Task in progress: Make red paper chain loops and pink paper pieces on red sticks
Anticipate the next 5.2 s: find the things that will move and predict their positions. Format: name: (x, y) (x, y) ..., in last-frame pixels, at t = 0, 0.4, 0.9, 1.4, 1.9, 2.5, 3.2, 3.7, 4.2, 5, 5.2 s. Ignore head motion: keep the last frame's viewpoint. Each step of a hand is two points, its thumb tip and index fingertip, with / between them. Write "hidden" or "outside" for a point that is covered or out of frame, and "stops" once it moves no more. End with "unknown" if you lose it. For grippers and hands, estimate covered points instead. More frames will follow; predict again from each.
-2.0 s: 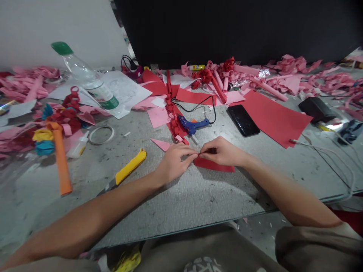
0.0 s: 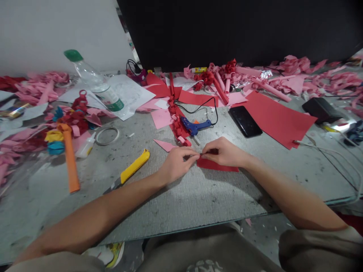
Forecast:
red rectangular paper strip: (217, 165) (217, 166) (217, 165) (216, 167) (218, 168) (218, 169) (218, 165) (205, 130) (213, 131) (213, 134) (216, 133)
left hand: (198, 157)/(201, 160) (199, 158)/(201, 161) (199, 156)/(201, 158) (198, 156)/(201, 158) (199, 155)/(199, 162) (201, 158)/(202, 162) (198, 157)/(200, 161) (183, 140)/(186, 147) (193, 145)/(194, 151) (191, 145)/(192, 151) (193, 148)/(193, 151)
right hand: (204, 156)/(202, 159) (204, 157)/(202, 160) (204, 156)/(202, 159) (201, 157)/(203, 163) (202, 158)/(204, 163) (203, 159)/(205, 164) (205, 158)/(208, 162) (242, 108)/(219, 131) (197, 138)/(201, 148) (202, 140)/(206, 154) (196, 146)/(201, 153)

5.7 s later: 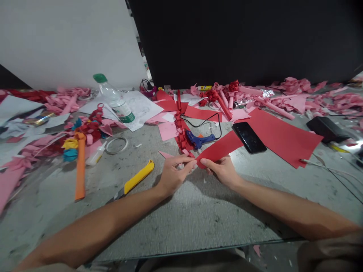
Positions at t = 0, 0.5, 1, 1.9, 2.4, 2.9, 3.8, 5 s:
red rectangular paper strip: (220, 149) (220, 149) (215, 161) (203, 151) (193, 142) (201, 146) (201, 141) (202, 137)
left hand: (196, 162)/(198, 166) (200, 167)/(196, 171) (205, 172)/(190, 174) (182, 139)/(178, 142) (181, 137)/(177, 142) (185, 137)/(182, 142) (189, 138)/(186, 145) (188, 134)/(182, 142)
right hand: (201, 159)/(205, 167) (201, 160)/(204, 169) (232, 140)/(219, 153) (194, 132)/(195, 140) (190, 133)/(193, 139) unknown

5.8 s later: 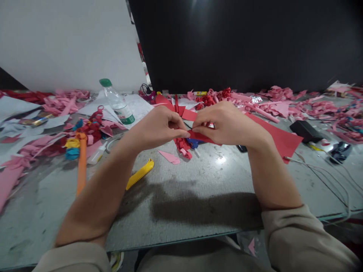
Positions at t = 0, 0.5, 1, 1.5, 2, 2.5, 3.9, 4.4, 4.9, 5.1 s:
red rectangular paper strip: (201, 137) (205, 135) (202, 135) (203, 138) (202, 135) (203, 139) (208, 134) (205, 164) (200, 182) (200, 188)
left hand: (188, 134)/(185, 137) (189, 130)/(186, 136) (187, 132)/(187, 135) (188, 133)/(185, 139) (188, 135)/(188, 137) (188, 133)/(187, 139) (190, 128)/(191, 124) (189, 146)/(190, 146) (186, 170)/(188, 171) (185, 168)/(187, 167)
right hand: (198, 127)/(197, 136) (198, 126)/(197, 134) (198, 126)/(195, 134) (198, 128)/(194, 135) (198, 128)/(195, 135) (199, 128)/(194, 134) (194, 118)/(214, 128) (194, 146)/(195, 149) (185, 169)/(189, 171) (185, 167)/(190, 173)

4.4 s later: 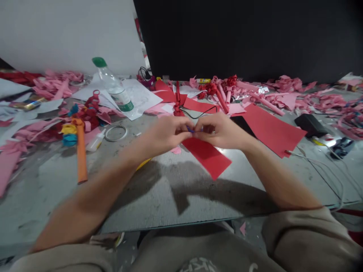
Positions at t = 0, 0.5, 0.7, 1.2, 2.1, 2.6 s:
red rectangular paper strip: (206, 155) (200, 172) (200, 178) (202, 176) hidden hidden
left hand: (191, 136)/(192, 136) (187, 160)/(188, 162) (186, 159)/(187, 158) (185, 161)/(186, 161) unknown
right hand: (196, 136)/(197, 139) (186, 160)/(189, 161) (185, 158)/(190, 163) (184, 159)/(189, 162) (185, 161)/(193, 162) (184, 168)/(185, 168)

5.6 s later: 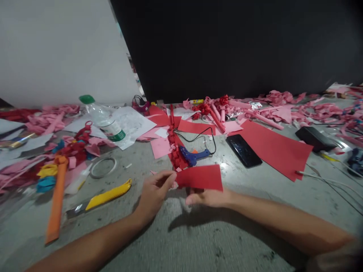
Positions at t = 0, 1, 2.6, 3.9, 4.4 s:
red rectangular paper strip: (199, 178) (208, 175) (199, 174) (203, 176) (205, 176)
left hand: (177, 175)/(178, 179) (184, 187)/(185, 190) unknown
right hand: (182, 205)/(180, 190) (187, 183)/(191, 194) (187, 183)/(189, 192) (185, 182)/(187, 190) (185, 188)/(188, 195)

